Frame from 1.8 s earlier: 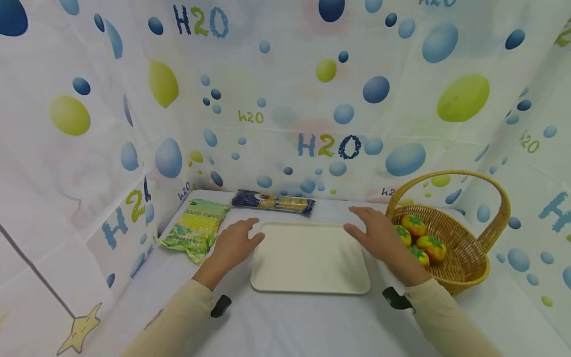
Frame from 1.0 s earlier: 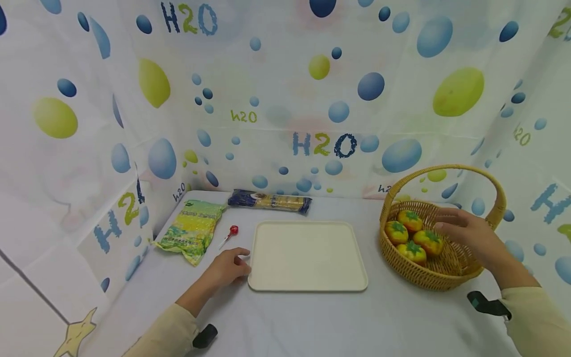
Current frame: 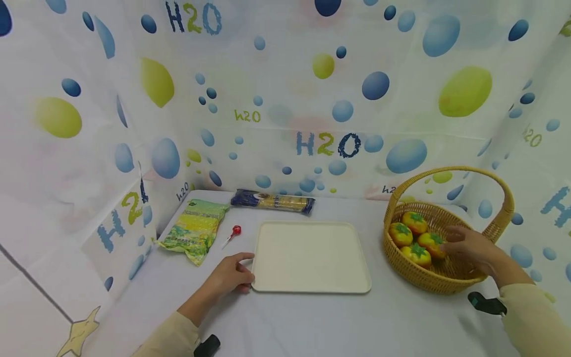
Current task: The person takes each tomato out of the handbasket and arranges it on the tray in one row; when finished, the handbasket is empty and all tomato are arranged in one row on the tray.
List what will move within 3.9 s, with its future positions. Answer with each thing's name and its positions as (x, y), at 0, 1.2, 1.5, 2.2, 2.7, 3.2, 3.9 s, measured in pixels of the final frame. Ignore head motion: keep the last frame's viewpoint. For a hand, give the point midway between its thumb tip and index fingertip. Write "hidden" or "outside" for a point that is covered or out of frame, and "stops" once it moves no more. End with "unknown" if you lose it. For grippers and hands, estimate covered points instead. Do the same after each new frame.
yellow-red tomato: (432, 245) (436, 239) (437, 226) (382, 209) (346, 208) (331, 210) (303, 216)
right hand: (434, 236) (436, 236) (436, 224) (380, 206) (343, 207) (328, 208) (299, 214)

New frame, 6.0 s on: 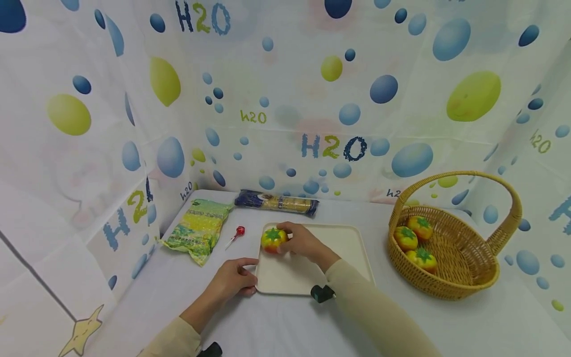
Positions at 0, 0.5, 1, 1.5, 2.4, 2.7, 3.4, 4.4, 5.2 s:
right hand: (269, 239) (269, 238) (267, 238) (268, 238) (277, 236) (301, 233) (407, 235) (425, 245) (415, 256)

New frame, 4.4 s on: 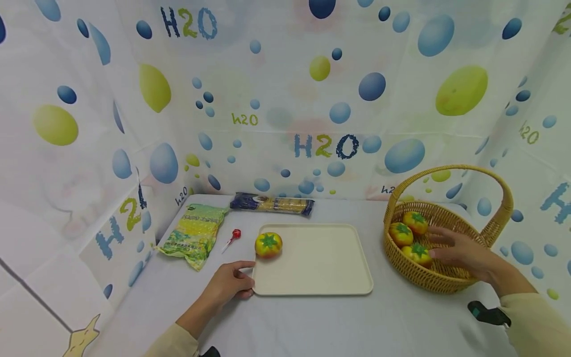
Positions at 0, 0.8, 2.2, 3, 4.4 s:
yellow-red tomato: (417, 256) (417, 255) (427, 242) (429, 225) (370, 207)
right hand: (420, 241) (410, 252) (423, 241) (426, 222) (365, 205)

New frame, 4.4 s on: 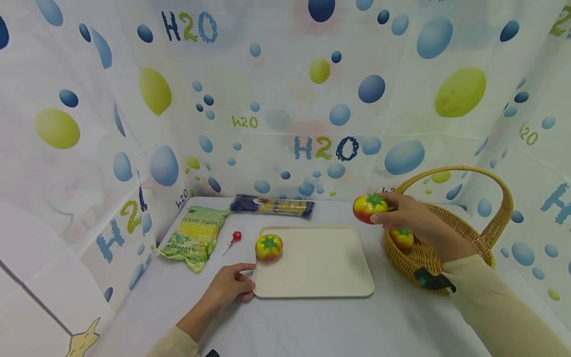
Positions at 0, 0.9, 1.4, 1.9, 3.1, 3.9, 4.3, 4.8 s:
yellow-red tomato: (370, 208) (325, 218) (316, 226) (305, 233) (297, 246) stops
right hand: (365, 206) (320, 216) (310, 224) (299, 232) (290, 245) stops

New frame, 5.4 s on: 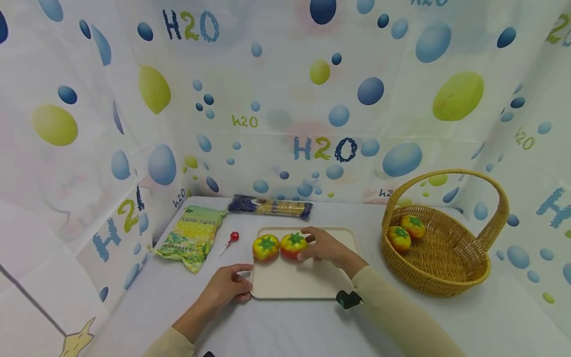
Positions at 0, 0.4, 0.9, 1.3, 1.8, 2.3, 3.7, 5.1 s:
yellow-red tomato: (412, 226) (412, 226) (412, 226) (412, 226) (412, 226) (412, 226) (411, 226) (431, 208)
right hand: (291, 244) (298, 243) (332, 230) (375, 225) (419, 206) (420, 205) (406, 223) (426, 205)

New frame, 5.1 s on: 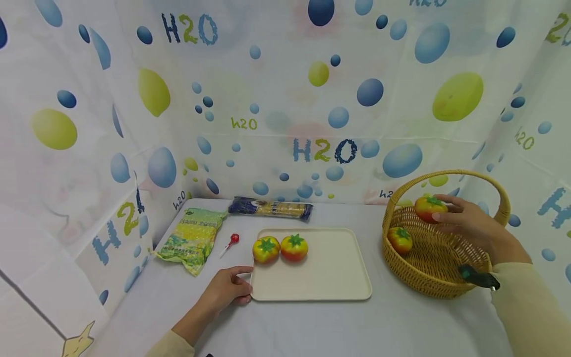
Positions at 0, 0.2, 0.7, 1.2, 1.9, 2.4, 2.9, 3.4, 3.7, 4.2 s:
yellow-red tomato: (431, 208) (437, 210) (433, 217) (403, 217) (354, 224) (336, 235) (325, 244) (322, 247) stops
right hand: (426, 206) (432, 206) (428, 213) (399, 212) (348, 221) (329, 231) (318, 241) (315, 244) stops

